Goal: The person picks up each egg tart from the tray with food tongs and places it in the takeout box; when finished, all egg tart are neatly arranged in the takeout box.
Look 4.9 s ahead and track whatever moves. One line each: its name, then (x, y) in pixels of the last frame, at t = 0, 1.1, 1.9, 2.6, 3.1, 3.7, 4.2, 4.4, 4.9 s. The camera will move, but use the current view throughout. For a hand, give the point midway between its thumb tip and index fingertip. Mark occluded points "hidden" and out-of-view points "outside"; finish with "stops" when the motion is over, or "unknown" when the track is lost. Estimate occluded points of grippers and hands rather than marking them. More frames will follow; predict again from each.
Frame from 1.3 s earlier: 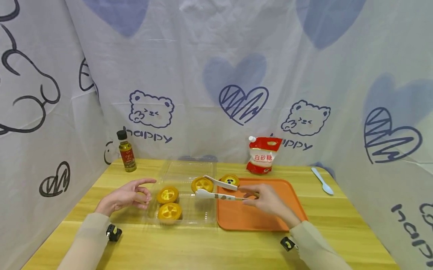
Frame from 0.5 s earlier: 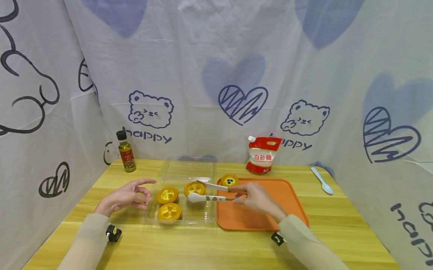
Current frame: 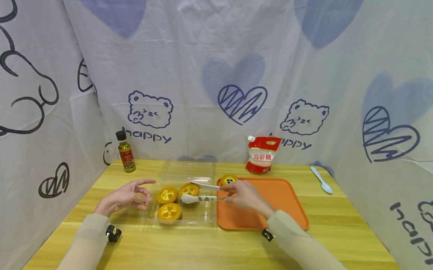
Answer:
white-tipped food tongs: (216, 199) (218, 200) (218, 200) (224, 196) (237, 192) (252, 189) (255, 191) stops
right hand: (221, 192) (222, 193) (222, 192) (229, 189) (241, 186) (255, 184) stops

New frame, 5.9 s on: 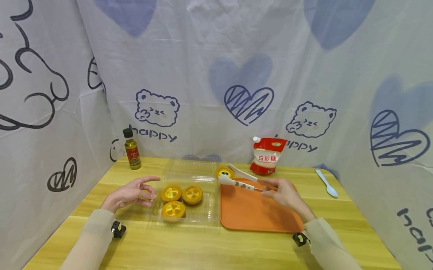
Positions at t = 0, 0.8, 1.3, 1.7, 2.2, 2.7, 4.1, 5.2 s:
white-tipped food tongs: (253, 188) (243, 193) (239, 199) (236, 200) (234, 200) (233, 200) (247, 201) (280, 204)
egg tart with blueberries: (225, 174) (209, 183) (205, 197) (202, 204) (202, 208) (202, 212) stops
right hand: (256, 184) (246, 188) (242, 191) (239, 191) (236, 190) (236, 190) (249, 192) (281, 198)

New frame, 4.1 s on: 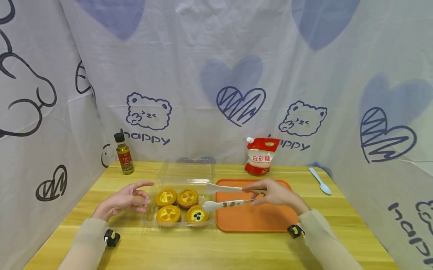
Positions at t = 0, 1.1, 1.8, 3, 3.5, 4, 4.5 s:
white-tipped food tongs: (242, 202) (275, 203) (295, 199) (311, 203) stops
right hand: (244, 193) (276, 198) (297, 198) (315, 205) (315, 206) (314, 207) (309, 199)

